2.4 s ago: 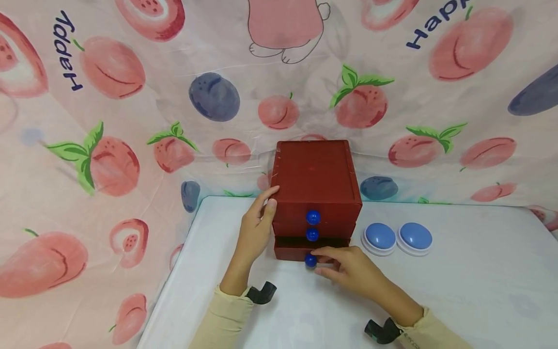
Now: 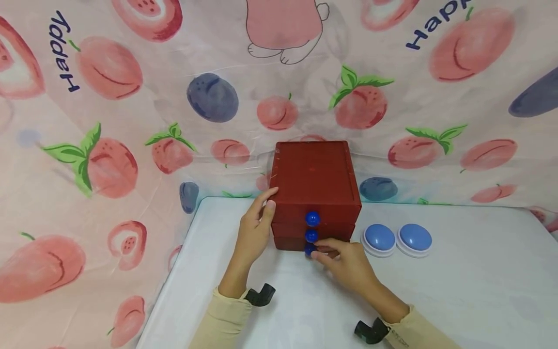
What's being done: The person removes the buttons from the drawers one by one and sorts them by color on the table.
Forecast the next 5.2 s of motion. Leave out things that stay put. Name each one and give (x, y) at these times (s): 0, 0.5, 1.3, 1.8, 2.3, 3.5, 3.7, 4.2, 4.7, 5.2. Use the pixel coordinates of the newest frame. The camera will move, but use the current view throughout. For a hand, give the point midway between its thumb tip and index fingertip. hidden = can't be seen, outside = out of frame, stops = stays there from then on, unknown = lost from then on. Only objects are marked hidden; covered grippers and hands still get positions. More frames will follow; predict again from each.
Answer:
red drawer with blue knob: (312, 232) (312, 232) (312, 234) (313, 240) (313, 246) (314, 252) stops
right hand: (315, 251) (307, 239) (307, 244) (307, 257) (308, 271) (313, 284) (322, 277) (334, 245) (329, 248) (328, 248)

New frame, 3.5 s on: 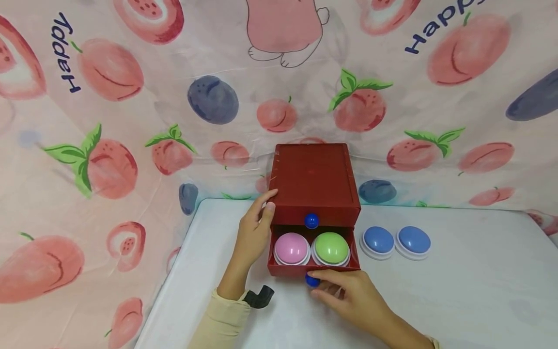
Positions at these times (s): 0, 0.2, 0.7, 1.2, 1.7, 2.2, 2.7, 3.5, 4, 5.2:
green button with white base: (331, 248) (331, 248) (331, 248) (329, 248) (327, 249) (327, 250) (326, 249) (333, 244) (350, 242) (388, 259)
right hand: (312, 286) (321, 279) (333, 247) (327, 250) (327, 250) (327, 250) (327, 250) (332, 245) (349, 243) (385, 258)

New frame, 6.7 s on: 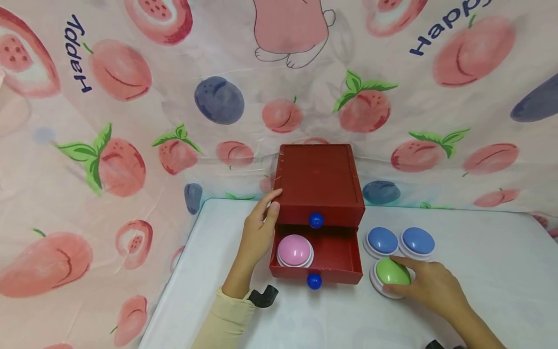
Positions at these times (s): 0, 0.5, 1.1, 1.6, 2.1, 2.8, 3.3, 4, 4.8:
pink button with white base: (295, 251) (295, 251) (295, 251) (295, 251) (295, 251) (295, 250) (294, 250) (296, 251) (309, 250)
right hand: (388, 273) (388, 274) (386, 274) (371, 247) (328, 246) (294, 247) (290, 247) (295, 249) (309, 250)

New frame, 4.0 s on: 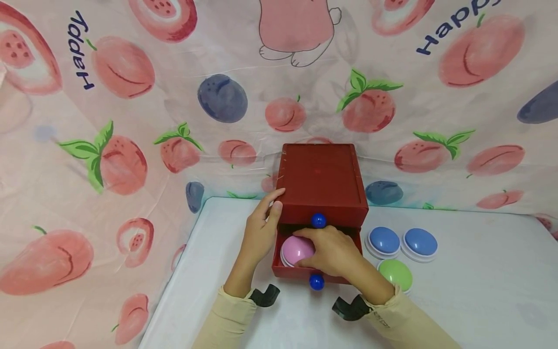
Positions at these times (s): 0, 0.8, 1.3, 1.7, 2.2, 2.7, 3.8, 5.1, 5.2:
pink button with white base: (298, 251) (312, 251) (316, 249) (325, 247) (342, 246) (373, 247) (409, 295) (409, 321) (408, 320)
right hand: (297, 249) (311, 250) (315, 249) (322, 248) (337, 245) (369, 247) (407, 292) (403, 321) (402, 320)

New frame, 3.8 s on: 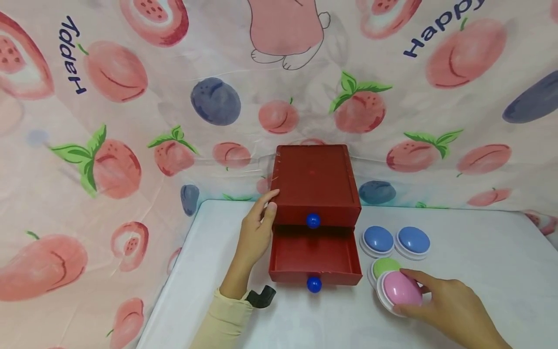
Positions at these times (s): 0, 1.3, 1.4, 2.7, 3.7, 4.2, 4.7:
pink button with white base: (400, 292) (401, 317) (401, 316) (393, 315) stops
right hand: (400, 290) (397, 318) (396, 318) (389, 285) (325, 260) (317, 273) (316, 273)

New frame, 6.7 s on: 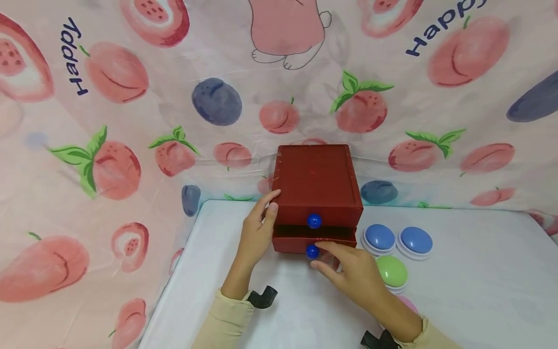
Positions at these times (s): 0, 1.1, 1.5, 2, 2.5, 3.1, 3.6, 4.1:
red drawer with blue knob: (316, 217) (316, 217) (316, 217) (316, 217) (316, 217) (316, 221) (316, 226) (317, 234)
right hand: (314, 257) (311, 248) (311, 241) (316, 235) (309, 223) (309, 229) (310, 242) (311, 259)

